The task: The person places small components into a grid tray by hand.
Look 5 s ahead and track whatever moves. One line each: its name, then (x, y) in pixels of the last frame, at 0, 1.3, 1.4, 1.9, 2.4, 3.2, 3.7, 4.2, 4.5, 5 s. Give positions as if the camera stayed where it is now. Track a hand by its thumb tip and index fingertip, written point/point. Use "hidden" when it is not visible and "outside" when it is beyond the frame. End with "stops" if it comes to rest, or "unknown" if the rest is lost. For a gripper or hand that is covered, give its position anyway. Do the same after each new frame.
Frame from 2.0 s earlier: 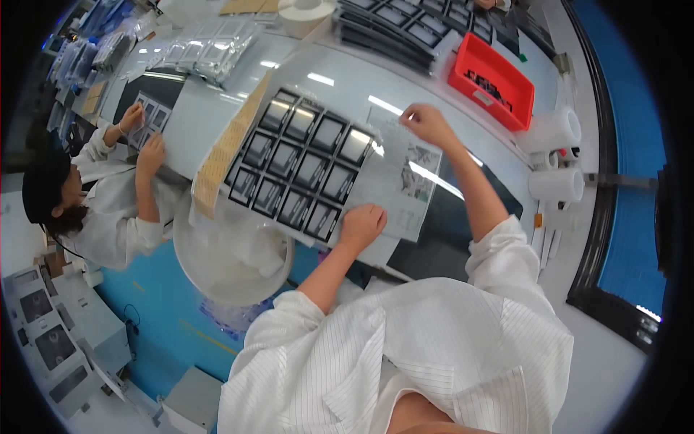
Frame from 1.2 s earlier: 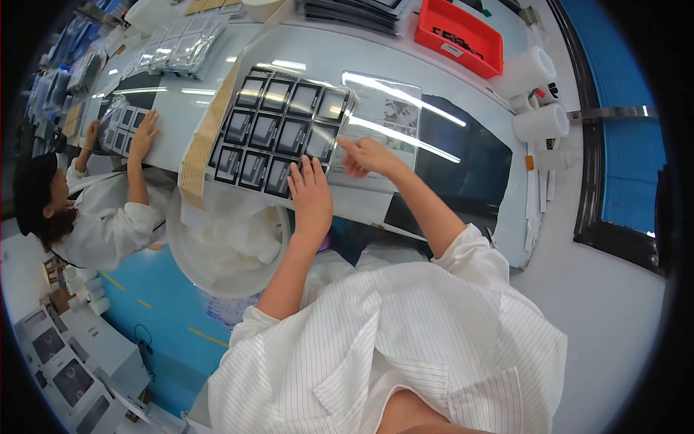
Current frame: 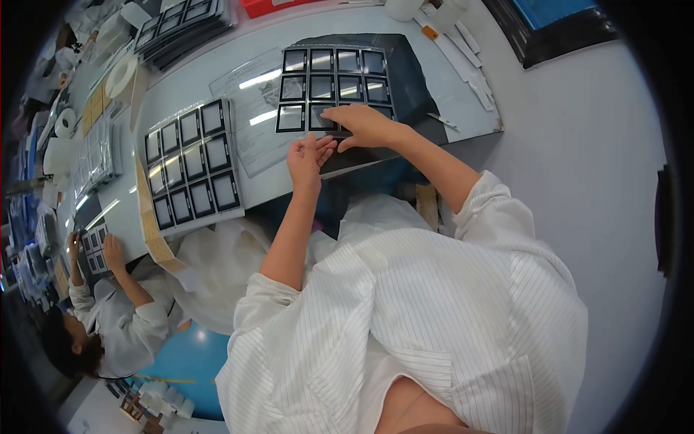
clear sheet of black frames: (334, 90) (344, 112) (351, 122) (361, 149) (353, 175) (327, 159) (315, 91) (324, 54) stops
clear sheet of black frames: (191, 165) (191, 165) (191, 165) (191, 165) (191, 165) (191, 165) (191, 165) (191, 165) (191, 165) (180, 180)
thin clear plastic trim lattice: hidden hidden hidden (375, 116) (459, 47) hidden hidden hidden hidden hidden
left hand: (311, 135)/(317, 139) (298, 141)/(299, 131) (312, 144)/(314, 135) (329, 177)/(333, 166) (322, 181)/(327, 166) (332, 151)/(327, 123) (290, 119)/(282, 102) (321, 86)/(331, 92) (295, 151)/(292, 149) (238, 194)/(207, 193)
right hand: (336, 147)/(325, 117) (337, 131)/(326, 111) (348, 135)/(327, 112) (377, 111)/(346, 113) (503, 52)/(470, 34) (402, 249)/(413, 242) (385, 88)/(383, 75) (364, 39)/(374, 24) (273, 107)/(267, 92) (221, 130)/(230, 98)

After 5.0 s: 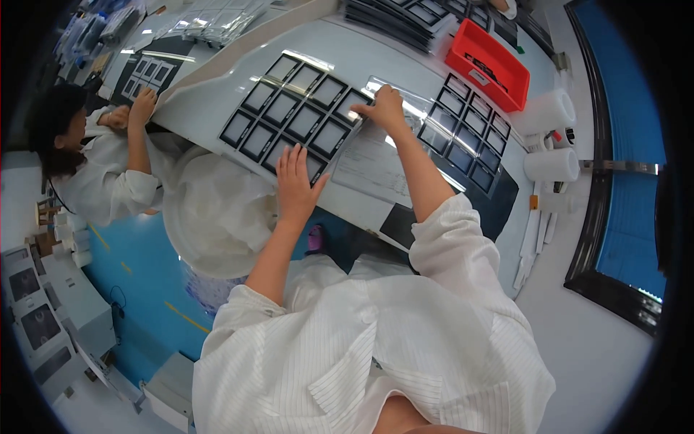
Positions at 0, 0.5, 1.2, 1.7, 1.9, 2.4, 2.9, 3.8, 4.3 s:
clear sheet of black frames: (294, 117) (334, 153) (459, 249) (438, 272) (435, 266) (428, 259) (431, 274) (436, 268) (421, 265)
thin clear plastic trim lattice: hidden hidden hidden hidden hidden hidden (422, 272) (431, 274) (443, 272)
left hand: (327, 176)/(304, 150) (278, 201)/(273, 198) (434, 249)/(434, 252) (386, 277)/(398, 262) (381, 252)/(394, 235) (381, 259)/(386, 252) (393, 255)/(399, 254) (391, 260)/(397, 256) (380, 262)/(387, 260)
right hand: (353, 111)/(380, 95) (427, 122)/(425, 110) (422, 269)/(438, 219) (440, 267)/(442, 255) (421, 288)/(424, 260) (421, 284)/(417, 249) (428, 290)/(418, 247) (427, 294)/(413, 247) (451, 275)/(421, 243)

